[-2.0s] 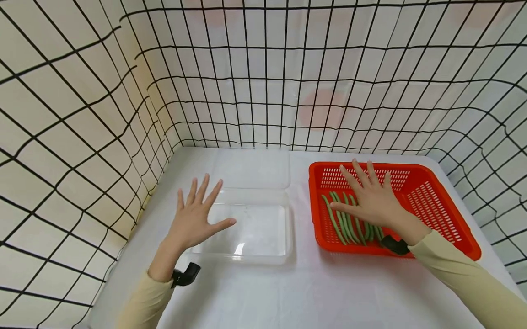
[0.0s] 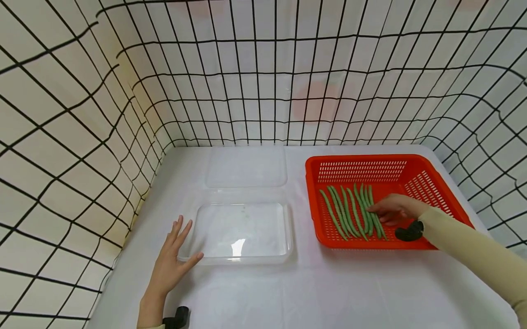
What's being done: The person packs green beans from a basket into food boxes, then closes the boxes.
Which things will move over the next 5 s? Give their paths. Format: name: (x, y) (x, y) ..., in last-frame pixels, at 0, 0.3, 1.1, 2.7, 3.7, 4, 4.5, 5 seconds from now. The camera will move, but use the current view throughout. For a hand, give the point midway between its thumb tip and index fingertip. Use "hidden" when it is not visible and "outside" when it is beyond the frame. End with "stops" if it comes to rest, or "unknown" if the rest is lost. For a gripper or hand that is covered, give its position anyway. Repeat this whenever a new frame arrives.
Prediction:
green bean: (371, 212) (372, 212) (355, 183) (213, 230) stops
green bean: (376, 216) (376, 216) (376, 216) (376, 216) (376, 216) (383, 214) (383, 207) (358, 186)
right hand: (371, 213) (372, 212) (354, 172) (225, 217) (381, 198) (382, 204) (381, 196) (363, 172)

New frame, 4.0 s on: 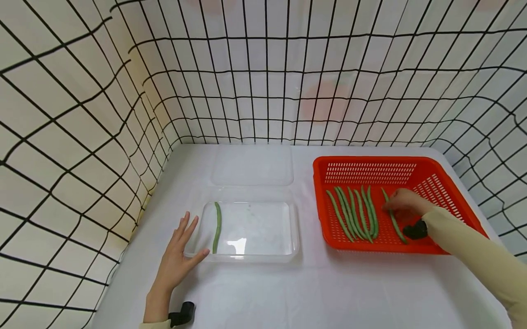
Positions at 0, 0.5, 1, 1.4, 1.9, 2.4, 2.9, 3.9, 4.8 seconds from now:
green bean: (393, 217) (392, 210) (367, 188) (318, 186) (254, 207) (230, 225) (229, 230) stops
right hand: (390, 206) (389, 198) (372, 174) (322, 171) (257, 193) (237, 209) (260, 195) (382, 202) (366, 208)

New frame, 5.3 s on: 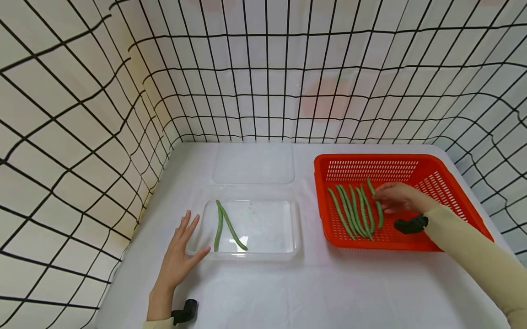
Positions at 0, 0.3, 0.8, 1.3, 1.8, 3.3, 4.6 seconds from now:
green bean: (378, 203) (371, 199) (309, 190) (252, 213) (238, 225) stops
green bean: (368, 208) (368, 208) (368, 208) (368, 208) (368, 208) (369, 209) (329, 187)
right hand: (374, 196) (368, 188) (309, 182) (253, 204) (251, 214) (366, 201) (328, 180)

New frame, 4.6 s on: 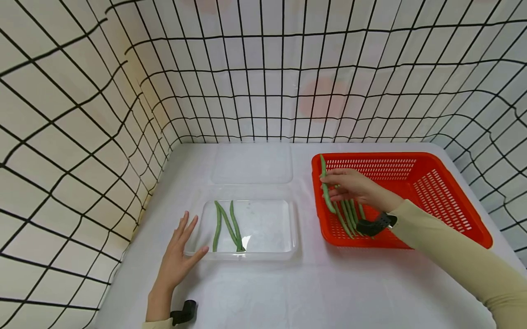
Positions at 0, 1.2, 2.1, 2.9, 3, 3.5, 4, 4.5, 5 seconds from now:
green bean: (325, 186) (241, 226) stops
green bean: (361, 210) (361, 210) (361, 210) (361, 212) (362, 212) (357, 213) (357, 198) (321, 189) (269, 206)
right hand: (325, 179) (265, 208) (351, 185) (361, 202) (360, 203) (353, 202) (357, 181) (322, 175) (270, 191)

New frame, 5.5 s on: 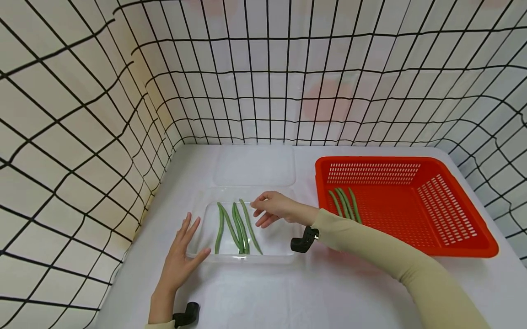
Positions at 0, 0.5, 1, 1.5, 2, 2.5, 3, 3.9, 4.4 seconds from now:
green bean: (357, 212) (357, 212) (357, 212) (357, 212) (357, 216) (354, 215) (353, 196) (282, 207) (257, 228)
right hand: (257, 205) (305, 177) (359, 177) (362, 197) (348, 206) (349, 206) (356, 182) (284, 194) (264, 209)

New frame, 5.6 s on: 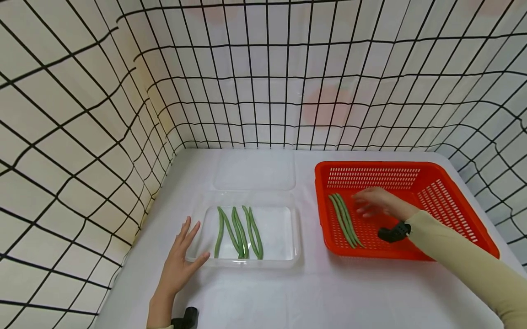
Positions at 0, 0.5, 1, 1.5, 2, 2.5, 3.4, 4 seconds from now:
green bean: (348, 218) (348, 218) (344, 219) (347, 207) (331, 199) (283, 213) (263, 233) (263, 233)
right hand: (355, 198) (349, 206) (339, 212) (346, 195) (329, 185) (282, 199) (314, 181) (346, 198)

